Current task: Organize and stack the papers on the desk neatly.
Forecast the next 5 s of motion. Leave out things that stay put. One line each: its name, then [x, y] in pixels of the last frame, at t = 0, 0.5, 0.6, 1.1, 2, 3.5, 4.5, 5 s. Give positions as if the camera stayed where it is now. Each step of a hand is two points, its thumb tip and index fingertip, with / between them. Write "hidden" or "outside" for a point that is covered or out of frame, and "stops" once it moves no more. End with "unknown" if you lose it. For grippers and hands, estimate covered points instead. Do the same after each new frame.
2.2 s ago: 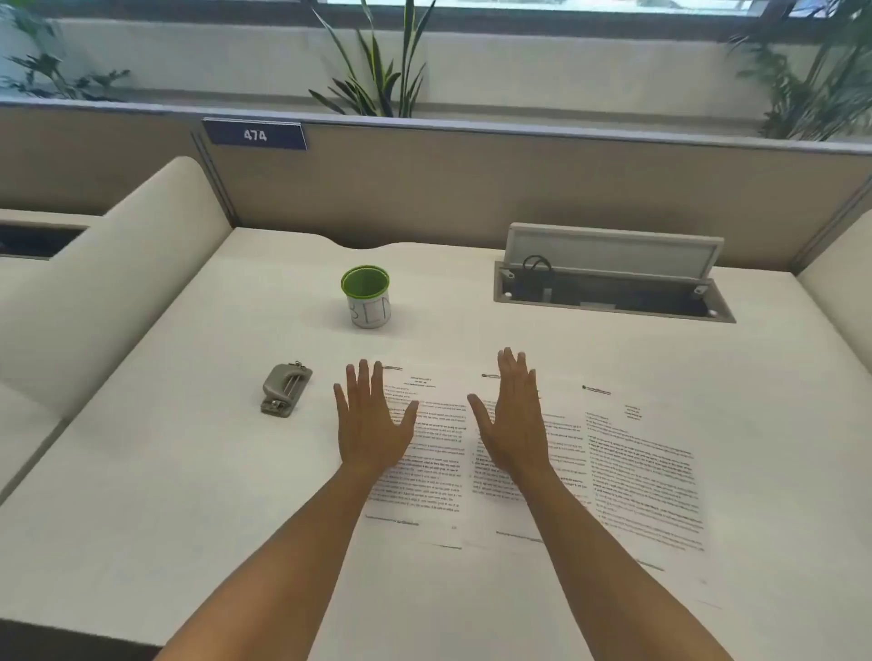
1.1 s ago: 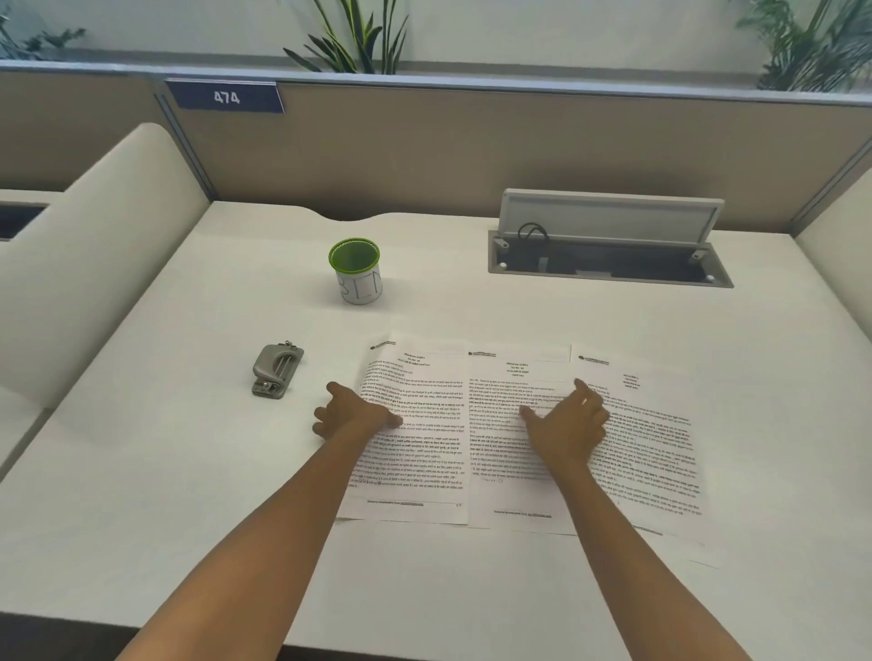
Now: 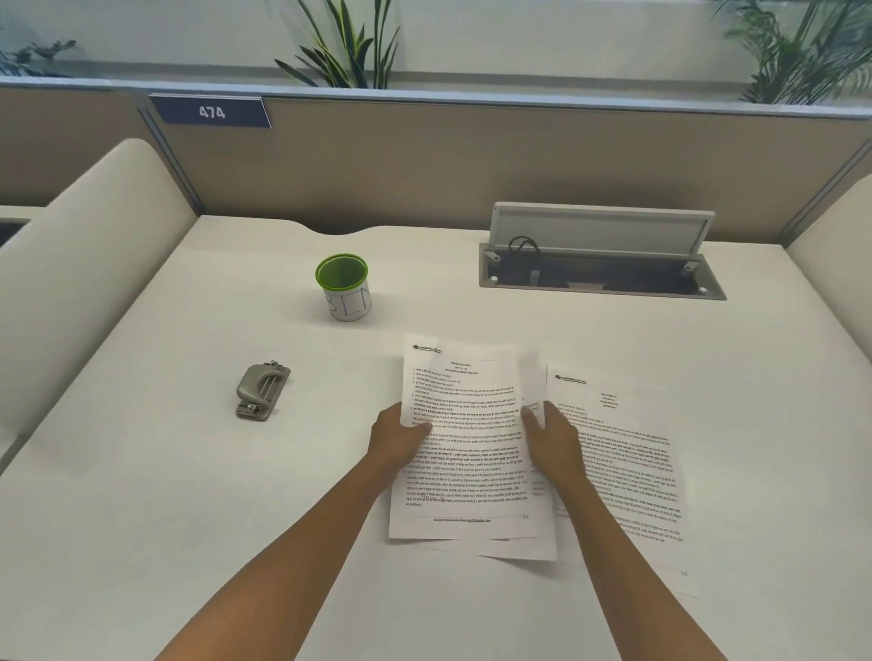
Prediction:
printed paper sheet: [463, 439] [475, 436] [480, 433] [481, 450] [450, 451] hidden hidden hidden
printed paper sheet: [531, 461] [499, 542] [520, 548] [500, 558] [485, 556] hidden hidden hidden
printed paper sheet: [620, 466] [620, 466] [620, 466] [614, 475] [626, 423] [500, 385] [511, 370] [503, 375]
left hand: [427, 424]/[427, 411] [456, 403]/[428, 395] [461, 405]/[453, 398] [461, 422]/[458, 407] [430, 425]/[429, 413] [469, 365]/[466, 351] [481, 335]/[474, 314] [479, 362]/[473, 343]
right hand: [519, 408]/[525, 413] [513, 413]/[513, 397] [519, 415]/[515, 398] [600, 451]/[679, 442] [675, 411]/[674, 406] [520, 377]/[528, 369] [524, 357]/[537, 341] [515, 386]/[523, 369]

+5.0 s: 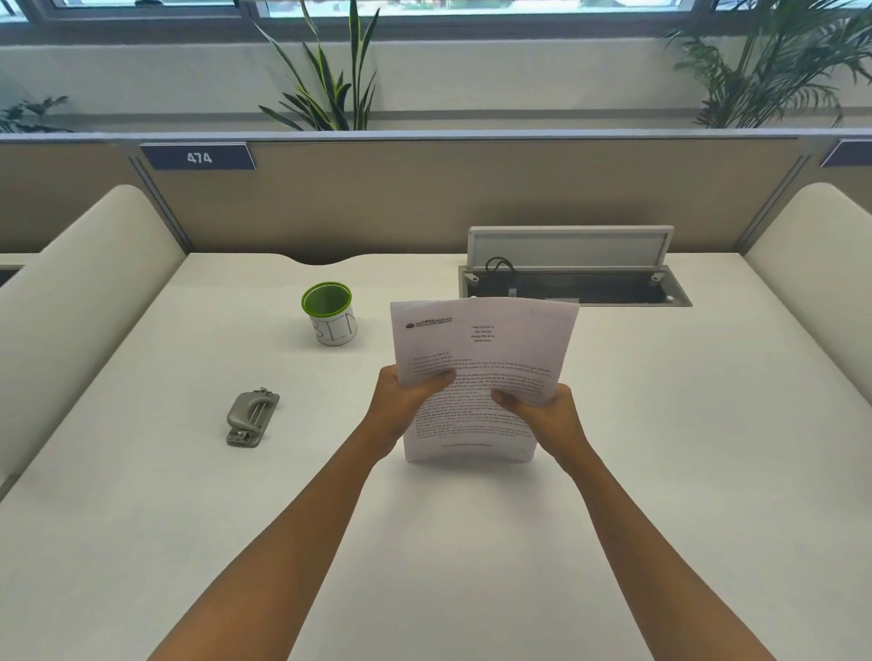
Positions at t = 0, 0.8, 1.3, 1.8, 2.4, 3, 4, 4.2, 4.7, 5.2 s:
printed paper sheet: [476, 382] [447, 342] [482, 385] [474, 385] [475, 391] [475, 407] [496, 363] [496, 377] [485, 359] [485, 369]
left hand: [457, 374]/[451, 356] [427, 359]/[421, 343] [388, 386]/[378, 372] [415, 387]/[411, 374] [417, 405]/[409, 384] [418, 426]/[413, 407] [444, 402]/[443, 391] [400, 365]/[427, 383] [457, 371]/[459, 361] [458, 391]/[455, 377]
right hand: [493, 395]/[500, 379] [500, 396]/[506, 378] [526, 402]/[529, 388] [530, 393]/[530, 382] [528, 411]/[531, 396] [527, 428]/[528, 416] [519, 379]/[523, 361] [532, 383]/[530, 364] [522, 364]/[515, 356] [519, 383]/[510, 380]

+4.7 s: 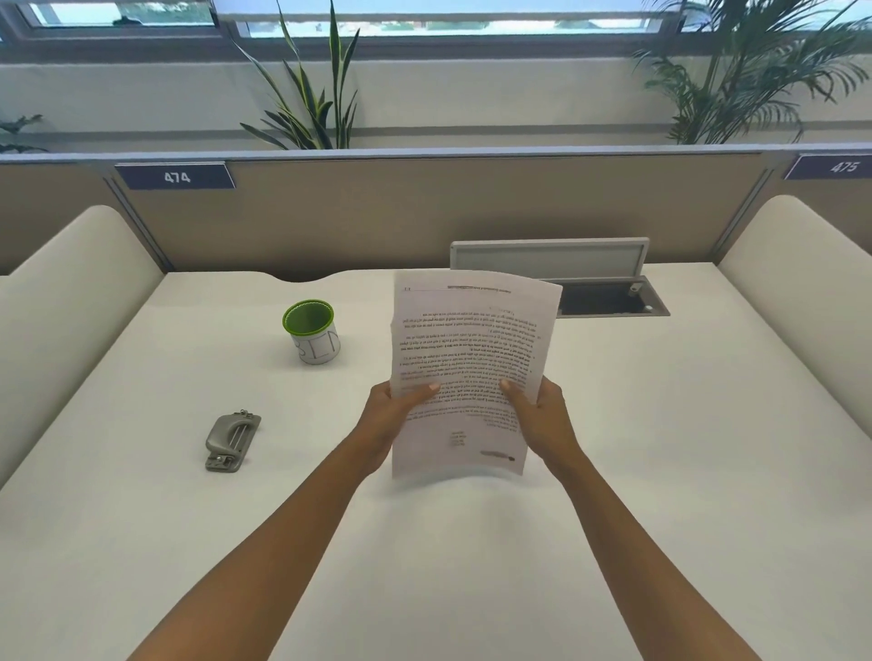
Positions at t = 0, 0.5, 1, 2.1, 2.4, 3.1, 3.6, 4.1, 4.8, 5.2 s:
printed paper sheet: [467, 375] [468, 385] [466, 389] [435, 359] [454, 379] [471, 389] [471, 410] [470, 420] [468, 408] [444, 384]
left hand: [439, 388]/[441, 378] [441, 408]/[438, 394] [441, 424]/[441, 403] [443, 396]/[440, 376] [422, 401]/[423, 386] [407, 398]/[407, 391] [404, 420]/[404, 408] [409, 432]/[404, 409] [411, 422]/[412, 414] [407, 420]/[401, 410]
right hand: [504, 380]/[497, 371] [503, 399]/[493, 395] [500, 412]/[491, 408] [489, 406]/[494, 388] [506, 405]/[511, 388] [532, 398]/[532, 391] [531, 422]/[530, 415] [527, 431]/[526, 422] [532, 423]/[530, 414] [538, 398]/[536, 386]

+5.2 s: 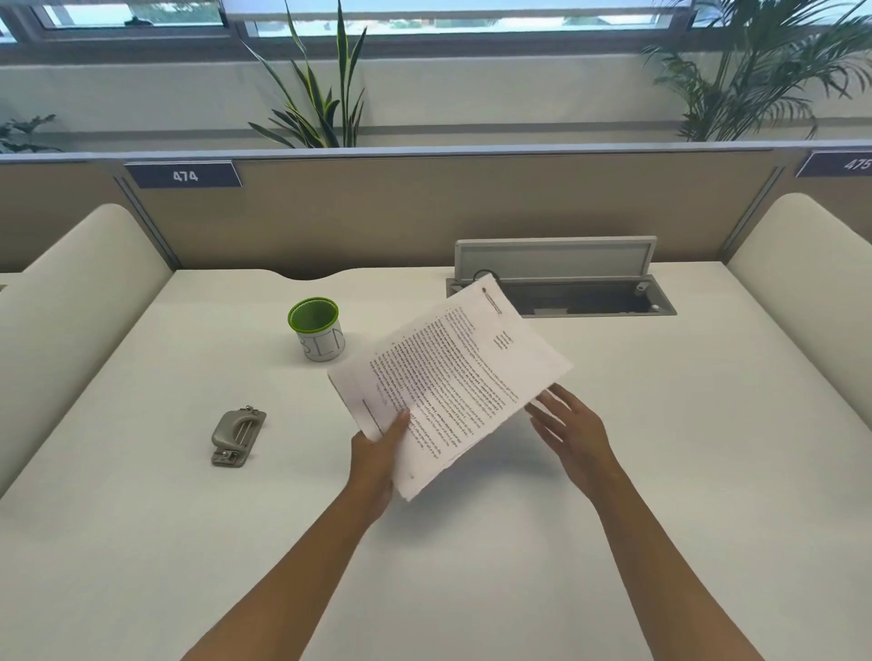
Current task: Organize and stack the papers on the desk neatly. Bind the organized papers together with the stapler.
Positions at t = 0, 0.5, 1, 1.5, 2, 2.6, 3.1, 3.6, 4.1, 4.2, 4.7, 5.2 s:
printed paper sheet: [447, 382] [458, 396] [456, 421] [406, 439] [363, 441] [346, 451] [344, 450] [342, 454] [326, 455] stops
gray metal hole punch: [237, 436] [237, 436] [237, 436] [237, 436] [234, 432] [270, 428] stops
left hand: [410, 417]/[404, 407] [435, 431]/[427, 431] [405, 444]/[401, 434] [246, 413]/[241, 400] [241, 419]/[229, 423] [272, 422]/[264, 420] [275, 424]/[262, 422] stops
right hand: [540, 396]/[539, 384] [506, 402]/[499, 391] [505, 414]/[504, 406] [448, 419]/[445, 410] [402, 419]/[400, 412] [386, 424]/[382, 419] [387, 423]/[382, 418] [384, 425]/[381, 420] [370, 426]/[368, 421] stops

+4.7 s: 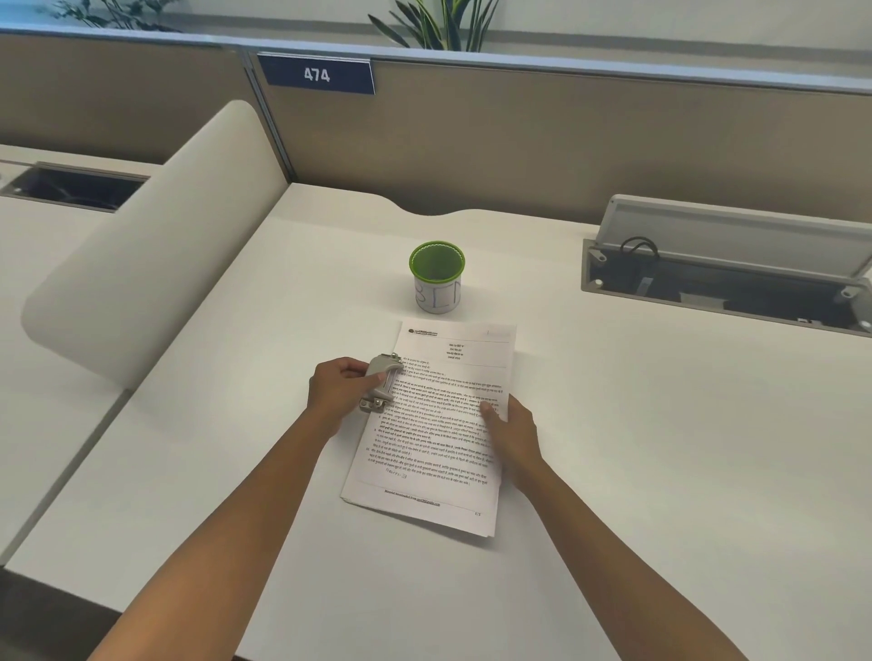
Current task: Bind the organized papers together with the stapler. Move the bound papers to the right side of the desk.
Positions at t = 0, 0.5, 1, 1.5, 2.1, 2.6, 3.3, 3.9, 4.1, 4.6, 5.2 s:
printed paper sheet: [435, 423] [436, 419] [438, 418] [437, 420] [440, 423] [437, 421] [436, 421] [445, 426] [473, 433] [547, 432] [617, 394]
left hand: [386, 380]/[371, 374] [387, 381]/[369, 377] [386, 389]/[368, 384] [387, 378]/[373, 379] [417, 353]/[402, 324] [397, 369]/[400, 328] [400, 368]/[408, 334] [411, 354]/[405, 324] [389, 326]/[387, 315] [512, 365]/[516, 367] [585, 375]/[588, 361]
right hand: [486, 403]/[480, 396] [487, 402]/[481, 395] [489, 401]/[483, 392] [488, 399]/[483, 395] [486, 401]/[482, 396] [486, 402]/[481, 397] [487, 403]/[483, 397] [497, 408]/[493, 399] [520, 416]/[514, 408] [601, 417]/[588, 402] [681, 406]/[666, 396]

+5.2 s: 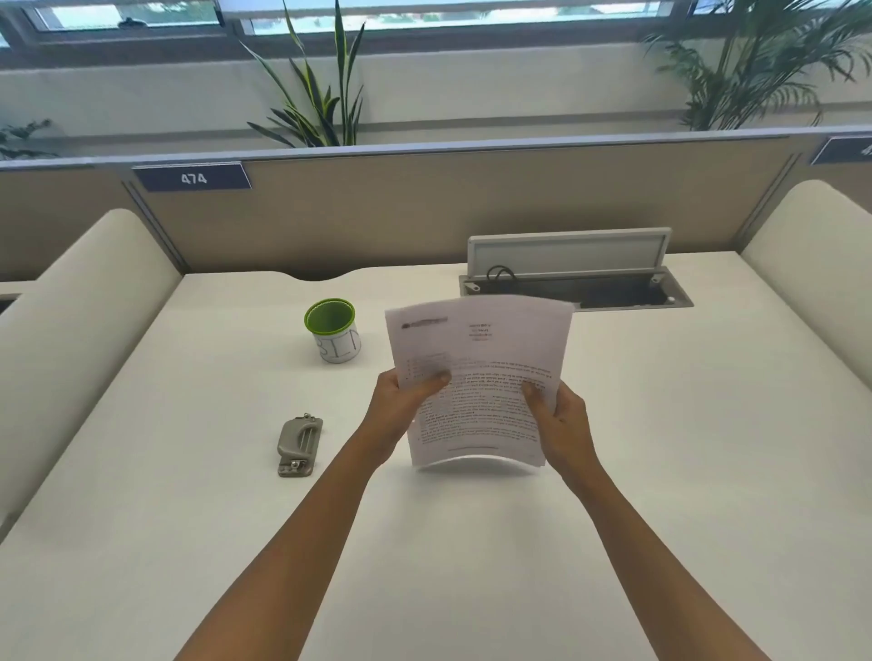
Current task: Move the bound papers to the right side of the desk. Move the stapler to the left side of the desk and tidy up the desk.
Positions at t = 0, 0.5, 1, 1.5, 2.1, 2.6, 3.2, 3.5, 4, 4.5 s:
printed paper sheet: [478, 384] [479, 391] [499, 415] [580, 391] [666, 386] [689, 385] [698, 375] stops
left hand: [449, 375]/[451, 363] [457, 409]/[455, 389] [484, 408]/[479, 402] [521, 373]/[519, 374] [554, 408]/[518, 358] [552, 415]/[519, 358] [551, 416]/[517, 360] [552, 416]/[518, 359] [555, 413]/[519, 359] [468, 399]/[463, 371]
right hand: [526, 381]/[514, 376] [522, 403]/[509, 396] [544, 415]/[534, 405] [623, 402]/[615, 391] [704, 376]/[708, 371] [736, 376]/[753, 363] [655, 372]/[688, 358] [655, 370]/[687, 356] [659, 359]/[694, 344] [570, 375]/[592, 350]

